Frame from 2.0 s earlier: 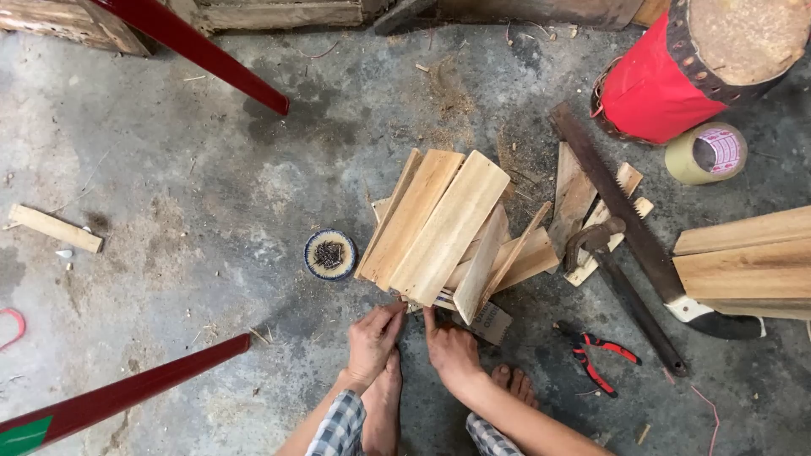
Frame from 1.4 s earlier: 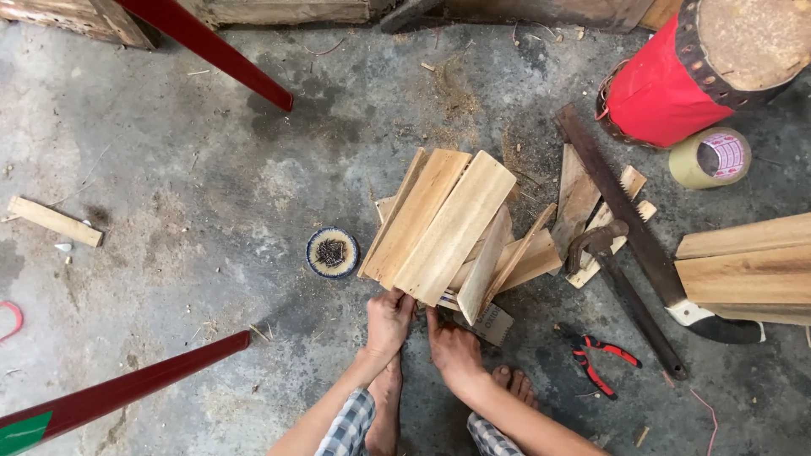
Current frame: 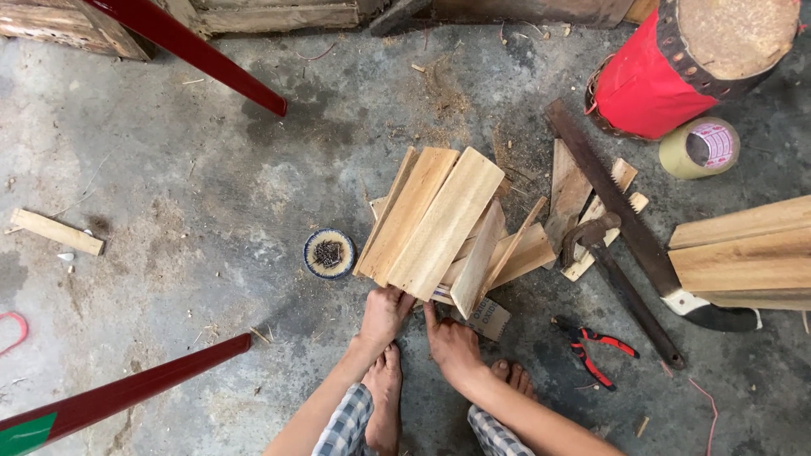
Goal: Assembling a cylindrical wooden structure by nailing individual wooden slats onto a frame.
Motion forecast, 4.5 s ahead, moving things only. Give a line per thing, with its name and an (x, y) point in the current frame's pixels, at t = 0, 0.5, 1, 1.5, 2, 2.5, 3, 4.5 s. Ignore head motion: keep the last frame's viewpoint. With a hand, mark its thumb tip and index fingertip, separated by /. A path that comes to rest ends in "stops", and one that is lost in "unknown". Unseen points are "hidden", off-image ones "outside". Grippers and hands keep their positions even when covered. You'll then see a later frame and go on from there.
red-handled pliers: (589, 346) (589, 346) (589, 346) (589, 346) (533, 377) (437, 332) (446, 327) (444, 325)
right hand: (445, 339)/(431, 295) (440, 333)/(436, 286) (541, 370)/(535, 343) (583, 384)/(628, 337) (540, 422)/(552, 377) (425, 361)/(444, 328) (435, 353)/(456, 317) (436, 353)/(458, 316)

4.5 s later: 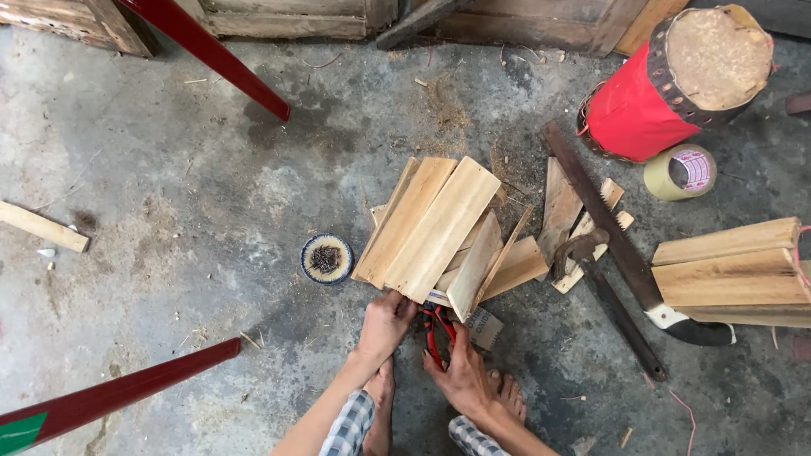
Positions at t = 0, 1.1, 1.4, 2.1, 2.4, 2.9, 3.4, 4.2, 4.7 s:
left hand: (412, 308)/(405, 309) (396, 289)/(382, 277) (397, 289)/(382, 272) (405, 286)/(384, 267) (405, 287)/(385, 262) (405, 288)/(384, 265) stops

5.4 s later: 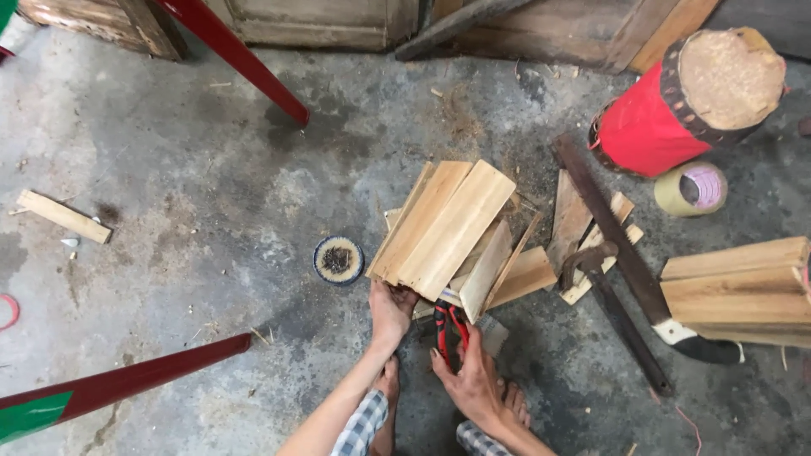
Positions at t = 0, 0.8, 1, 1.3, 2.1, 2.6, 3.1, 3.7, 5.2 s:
red-handled pliers: (450, 329) (505, 385) (564, 389) (570, 386) (573, 371) stops
partly built cylinder of wooden slats: (452, 239) (451, 239) (453, 242) (448, 244) (453, 244) (428, 242) (441, 242) (443, 245) (446, 246)
left hand: (414, 290)/(398, 271) (410, 291)/(397, 280) (394, 294)/(394, 284) (390, 294)/(391, 278) (397, 292)/(389, 265) (384, 300)/(379, 287) (390, 296)/(389, 293) (390, 295)/(394, 291) (393, 295)/(399, 287)
right hand: (436, 356)/(457, 323) (513, 418)/(524, 377) (557, 415)/(583, 386) (571, 406)/(590, 381) (475, 360)/(476, 349) (523, 164)/(510, 168) (490, 183)/(478, 181) (485, 190)/(471, 195) (485, 182)/(476, 190)

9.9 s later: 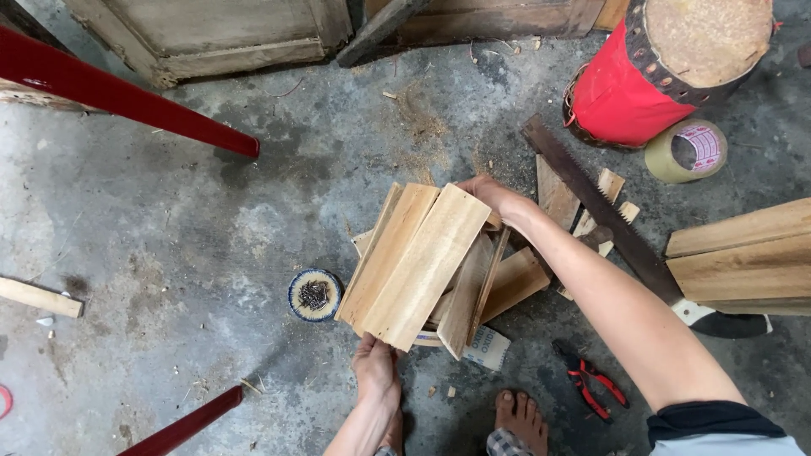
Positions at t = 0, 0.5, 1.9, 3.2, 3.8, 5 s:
right hand: (453, 196)/(442, 199) (461, 194)/(447, 198) (467, 211)/(459, 211) (503, 200)/(496, 192) (399, 402)/(432, 342) (425, 338)/(423, 331)

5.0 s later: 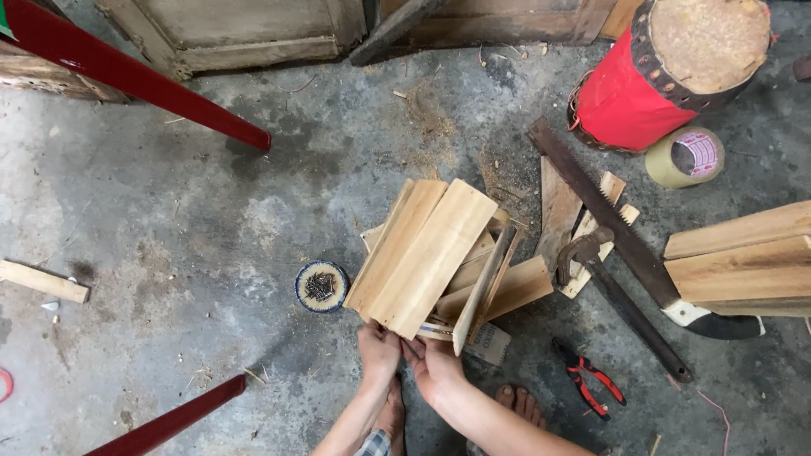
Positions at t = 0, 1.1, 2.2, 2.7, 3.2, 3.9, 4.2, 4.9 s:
partly built cylinder of wooden slats: (431, 265) (425, 256) (432, 254) (431, 257) (444, 253) (459, 248) (445, 248) (469, 231)
left hand: (388, 337)/(395, 321) (407, 327)/(386, 311) (413, 320)/(399, 302) (412, 317)/(400, 303) (411, 324)/(396, 299) (420, 322)/(430, 327) (417, 322)/(427, 327) (439, 303)/(445, 308)
right hand: (426, 327)/(424, 321) (420, 323)/(419, 321) (479, 323)/(476, 320) (430, 315)/(428, 308) (430, 316)/(425, 319) (445, 328)/(442, 329) (434, 334)/(428, 330) (458, 324)/(459, 309)

